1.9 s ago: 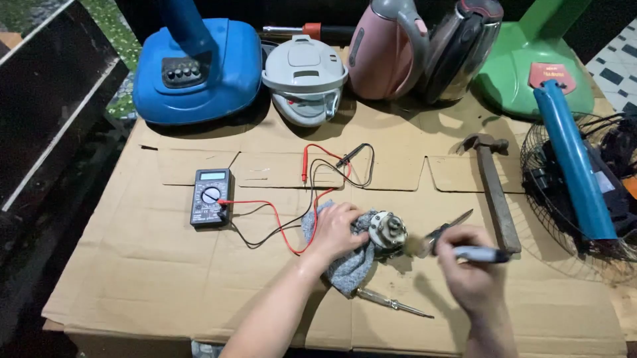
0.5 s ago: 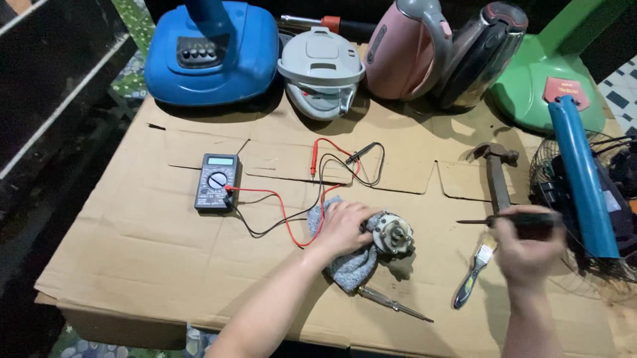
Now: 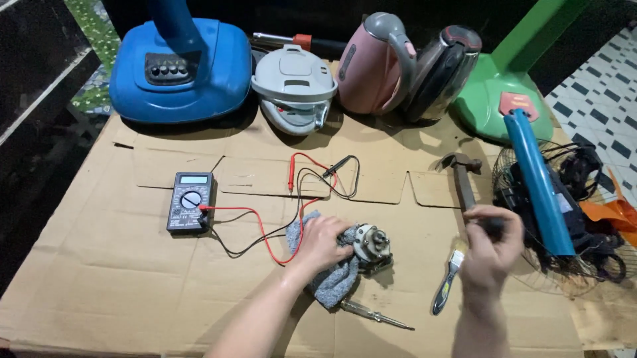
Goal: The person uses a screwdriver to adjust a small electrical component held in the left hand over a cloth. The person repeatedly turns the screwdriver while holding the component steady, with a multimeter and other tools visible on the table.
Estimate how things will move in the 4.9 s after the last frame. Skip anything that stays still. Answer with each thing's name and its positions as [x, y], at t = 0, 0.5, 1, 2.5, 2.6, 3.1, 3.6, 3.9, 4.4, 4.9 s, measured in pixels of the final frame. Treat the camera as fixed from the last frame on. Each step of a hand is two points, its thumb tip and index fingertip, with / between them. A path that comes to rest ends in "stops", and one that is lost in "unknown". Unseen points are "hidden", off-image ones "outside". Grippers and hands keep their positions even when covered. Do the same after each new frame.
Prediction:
black-handled screwdriver: [483, 223] [430, 236] [424, 234] [412, 213] [415, 212] [422, 216] [419, 218] [421, 222] [430, 238] [423, 252]
right hand: [471, 225]/[478, 214] [447, 213]/[449, 222] [439, 211]/[443, 220] [417, 199]/[424, 182] [421, 200]/[423, 183] [436, 197]/[433, 195] [422, 215]/[429, 193] [428, 220]/[430, 209] [424, 228]/[436, 224] [427, 248]/[431, 242]

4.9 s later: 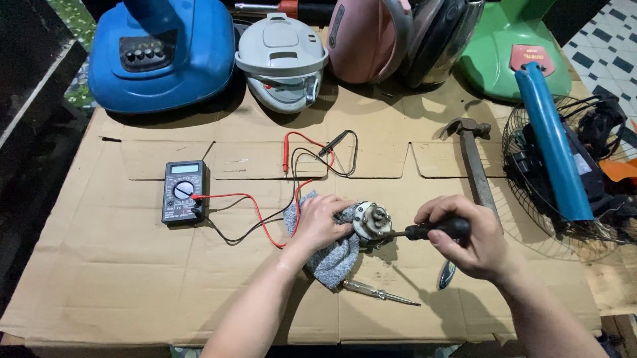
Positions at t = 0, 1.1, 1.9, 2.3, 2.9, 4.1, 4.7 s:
black-handled screwdriver: [424, 232] [412, 230] [428, 248] [418, 250] [427, 262] [426, 230] [404, 221]
left hand: [351, 229]/[353, 208] [351, 227]/[357, 206] [358, 235]/[358, 205] [356, 241]/[355, 206] [359, 243]/[357, 205] [364, 236]/[358, 206] [366, 225]/[360, 199]
right hand: [429, 228]/[433, 220] [428, 203]/[425, 216] [449, 246]/[445, 242] [428, 251]/[426, 247] [440, 263]/[437, 260] [424, 204]/[426, 212] [371, 228]/[376, 230]

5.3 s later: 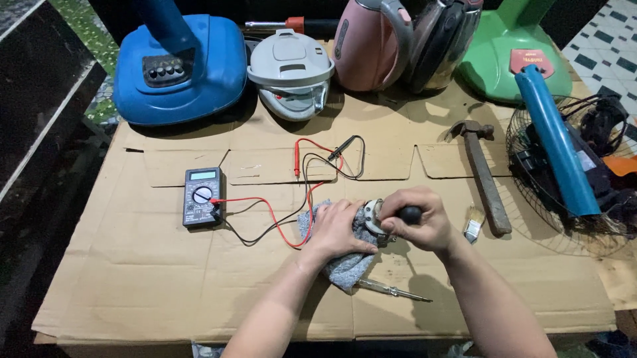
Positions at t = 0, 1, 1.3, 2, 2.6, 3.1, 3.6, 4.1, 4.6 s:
black-handled screwdriver: [401, 218] [395, 221] [426, 223] [435, 215] [427, 219] [436, 212] [432, 226] [432, 225] [431, 239]
left hand: [377, 252]/[363, 202] [365, 231]/[364, 209] stops
right hand: [376, 222]/[377, 222] [372, 223]/[373, 222] [425, 216]/[430, 223] [452, 182]/[458, 188] [419, 235]/[416, 236] [447, 196]/[449, 177] [439, 241]/[427, 241] [436, 203]/[431, 202] [436, 218]/[438, 208]

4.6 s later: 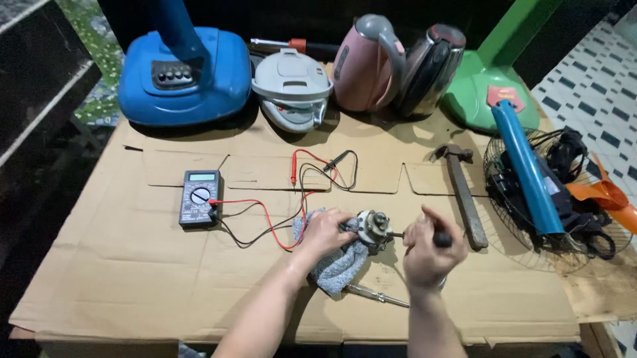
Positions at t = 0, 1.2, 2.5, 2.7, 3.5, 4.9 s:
black-handled screwdriver: [418, 237] [413, 226] [397, 219] [397, 221] [400, 215] [420, 223]
left hand: [355, 236]/[355, 217] [354, 239]/[353, 221] [354, 244]/[353, 225] [356, 247]/[353, 228] stops
right hand: [423, 218]/[425, 209] [411, 214]/[415, 206] [376, 224]/[371, 222] [376, 211]/[376, 207] [377, 203]/[383, 197] [439, 198]/[439, 198]

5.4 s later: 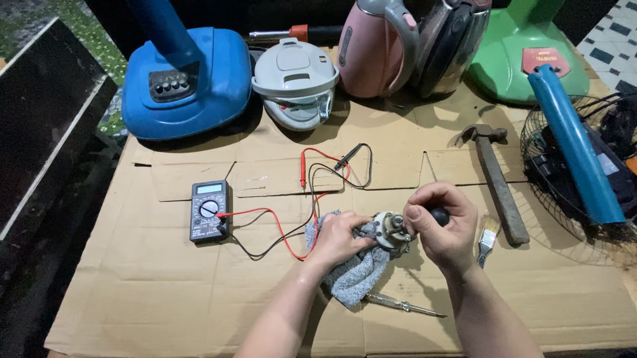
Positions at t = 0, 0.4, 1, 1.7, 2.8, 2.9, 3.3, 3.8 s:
black-handled screwdriver: [428, 220] [429, 227] [433, 229] [424, 211] [424, 204] [449, 226] [445, 258] [440, 228]
right hand: [408, 206]/[416, 199] [443, 209]/[446, 200] [453, 203]/[451, 213] [436, 175]/[438, 185] [403, 188]/[410, 200] [428, 206]/[436, 223] [443, 248]/[443, 255] [424, 215]/[427, 231]

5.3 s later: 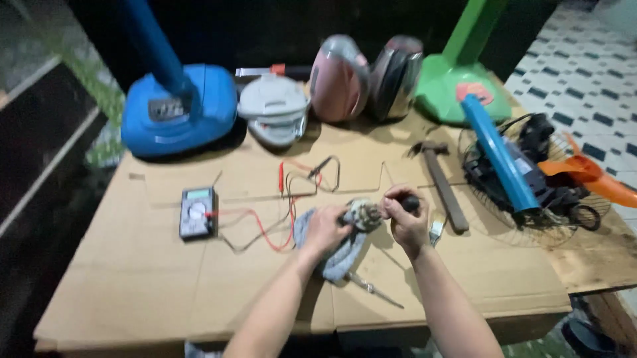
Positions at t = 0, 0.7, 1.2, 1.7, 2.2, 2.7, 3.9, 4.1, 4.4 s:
black-handled screwdriver: [402, 205] [401, 226] [391, 196] [377, 187] [371, 187] [373, 181] [386, 187] [366, 186] [379, 185]
small white and metal motor: [364, 215] [366, 223] [369, 227] [368, 226] [364, 225] [364, 223] [370, 227] [367, 226] [371, 223]
grey cloth: [339, 254] [339, 265] [341, 273] [340, 272] [339, 270] [341, 267] [343, 272] [341, 270] [345, 266]
right hand: [385, 198]/[387, 195] [385, 235]/[383, 232] [397, 194]/[397, 199] [377, 181]/[384, 194] [362, 199]/[373, 202] [365, 189]/[374, 195] [374, 173]/[379, 176] [341, 190]/[347, 185] [378, 161]/[380, 168]

